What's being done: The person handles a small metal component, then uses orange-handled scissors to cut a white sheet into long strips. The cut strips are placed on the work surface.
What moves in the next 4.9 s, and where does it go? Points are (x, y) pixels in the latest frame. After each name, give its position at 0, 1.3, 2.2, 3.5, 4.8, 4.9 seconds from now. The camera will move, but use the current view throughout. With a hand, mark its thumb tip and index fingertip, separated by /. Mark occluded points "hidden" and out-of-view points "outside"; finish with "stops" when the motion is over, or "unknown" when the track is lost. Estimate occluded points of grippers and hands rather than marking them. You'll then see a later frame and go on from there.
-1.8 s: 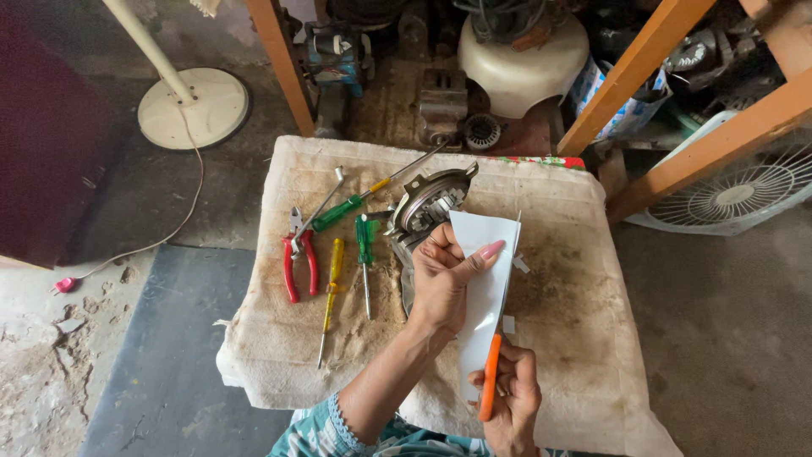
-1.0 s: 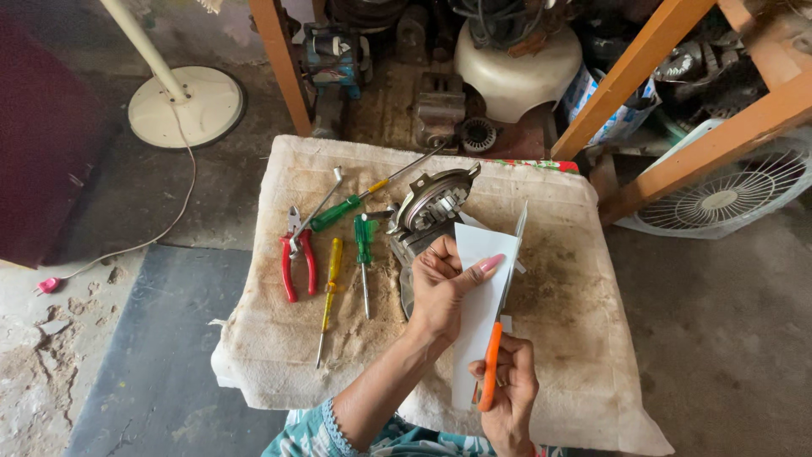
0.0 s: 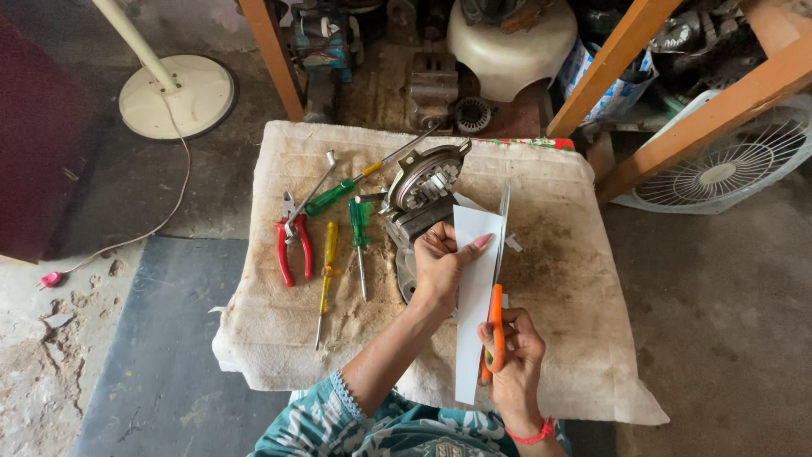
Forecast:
orange-handled scissors: (497, 284) (529, 268) (531, 267) (535, 267) (522, 295) (521, 295)
white sheet: (475, 289) (517, 202) (523, 182) (516, 168) (505, 155) (506, 155)
left hand: (486, 238)/(462, 247) (530, 159)/(515, 151) (501, 234)/(500, 203) (509, 222)/(511, 207) (503, 215)/(499, 209) (504, 216)/(501, 207)
right hand: (485, 326)/(489, 326) (508, 299)/(502, 290) (531, 277)/(538, 269) (548, 306)/(554, 288) (518, 341)/(519, 326) (518, 342)/(519, 327)

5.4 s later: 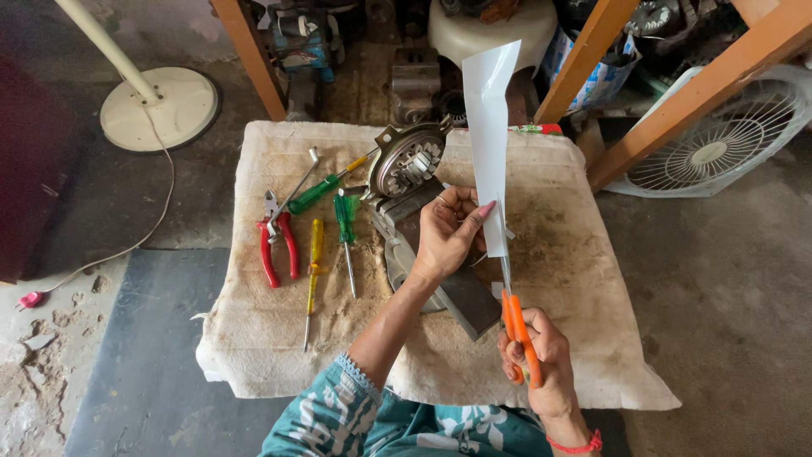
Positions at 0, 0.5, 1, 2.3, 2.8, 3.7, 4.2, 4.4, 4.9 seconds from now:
right hand: (512, 340)/(511, 328) (513, 335)/(510, 326) (509, 337)/(508, 327) (509, 337)/(507, 329) (508, 340)/(512, 334) (513, 340)/(517, 340) (513, 339)/(519, 340) (514, 341)/(520, 342) (518, 340)/(523, 346)

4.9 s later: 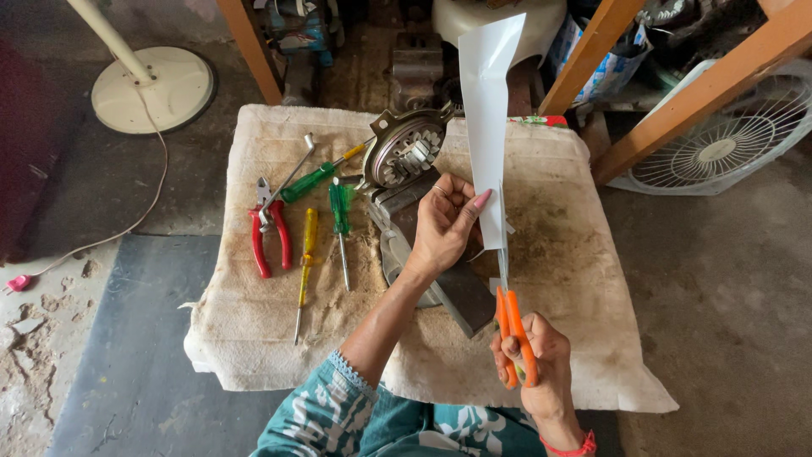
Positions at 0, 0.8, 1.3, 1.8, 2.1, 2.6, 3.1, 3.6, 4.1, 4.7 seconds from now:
white sheet: (486, 131) (486, 133) (483, 133) (487, 136) (497, 141) (494, 139) (489, 152) (495, 159) (495, 164) (500, 168)

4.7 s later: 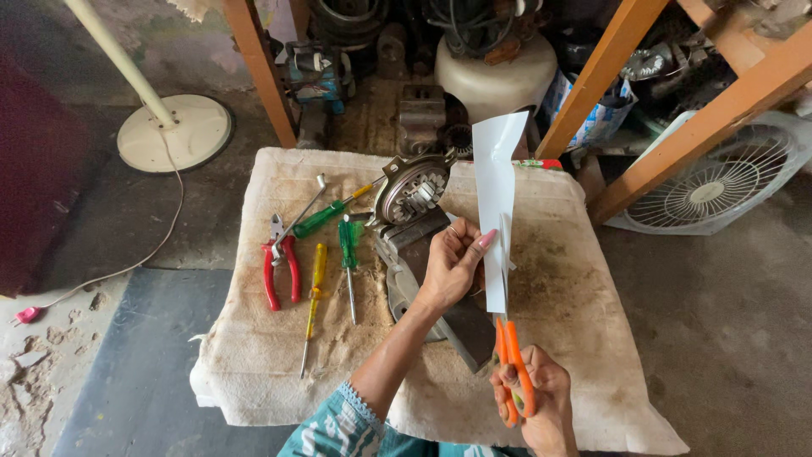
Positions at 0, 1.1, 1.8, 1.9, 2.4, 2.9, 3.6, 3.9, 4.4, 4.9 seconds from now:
orange-handled scissors: (506, 320) (505, 329) (502, 329) (503, 330) (504, 331) (506, 325) (503, 350) (509, 334) (508, 326) (507, 321)
white sheet: (496, 208) (493, 225) (491, 224) (492, 224) (492, 226) (493, 228) (494, 245) (495, 247) (497, 251) (497, 254)

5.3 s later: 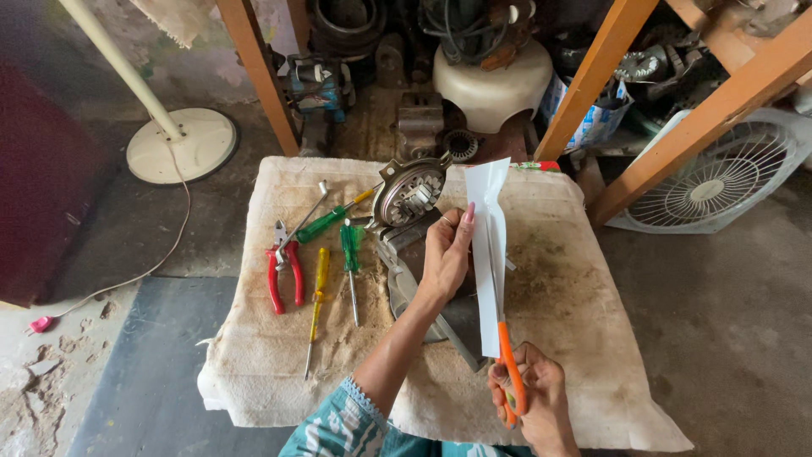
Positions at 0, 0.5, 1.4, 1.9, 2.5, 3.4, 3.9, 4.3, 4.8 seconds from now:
orange-handled scissors: (501, 320) (503, 324) (511, 324) (514, 340) (505, 315) (503, 308) stops
white sheet: (487, 255) (493, 266) (495, 267) (496, 266) (493, 273) (492, 283) (491, 285) (490, 289) (491, 297)
left hand: (472, 214)/(477, 232) (481, 229)/(479, 242) (487, 232)/(486, 248) (482, 224)/(483, 244) (483, 225)/(476, 243) (485, 223)/(476, 241) (485, 226)/(474, 244) (488, 220)/(484, 242) (482, 220)/(477, 237)

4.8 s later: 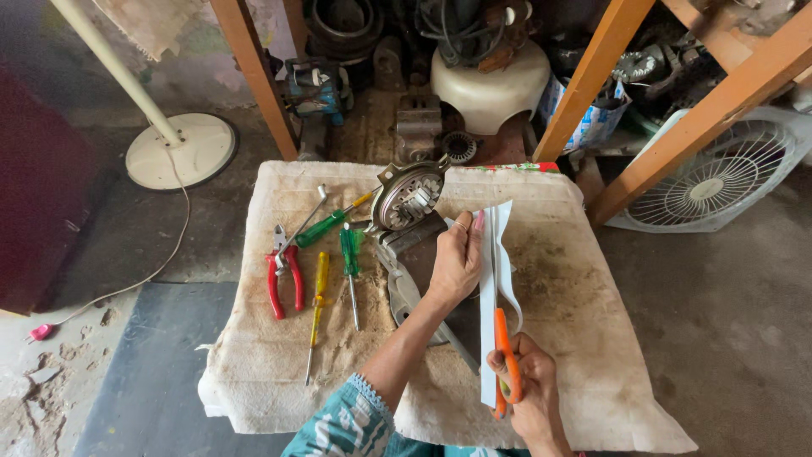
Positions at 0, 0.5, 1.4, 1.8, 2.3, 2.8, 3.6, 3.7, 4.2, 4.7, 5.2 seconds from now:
orange-handled scissors: (499, 310) (499, 309) (499, 297) (497, 297) (497, 294) (498, 293) (498, 290) (499, 291) (498, 286) (495, 286) (491, 275)
right hand: (494, 354)/(499, 363) (494, 354)/(501, 366) (495, 343)/(498, 352) (492, 343)/(496, 352) (495, 340)/(500, 350) (496, 338)/(501, 351) (496, 330)/(504, 349) (494, 332)/(503, 347) (495, 329)/(502, 345) (488, 326)/(499, 341) (492, 315)/(500, 328)

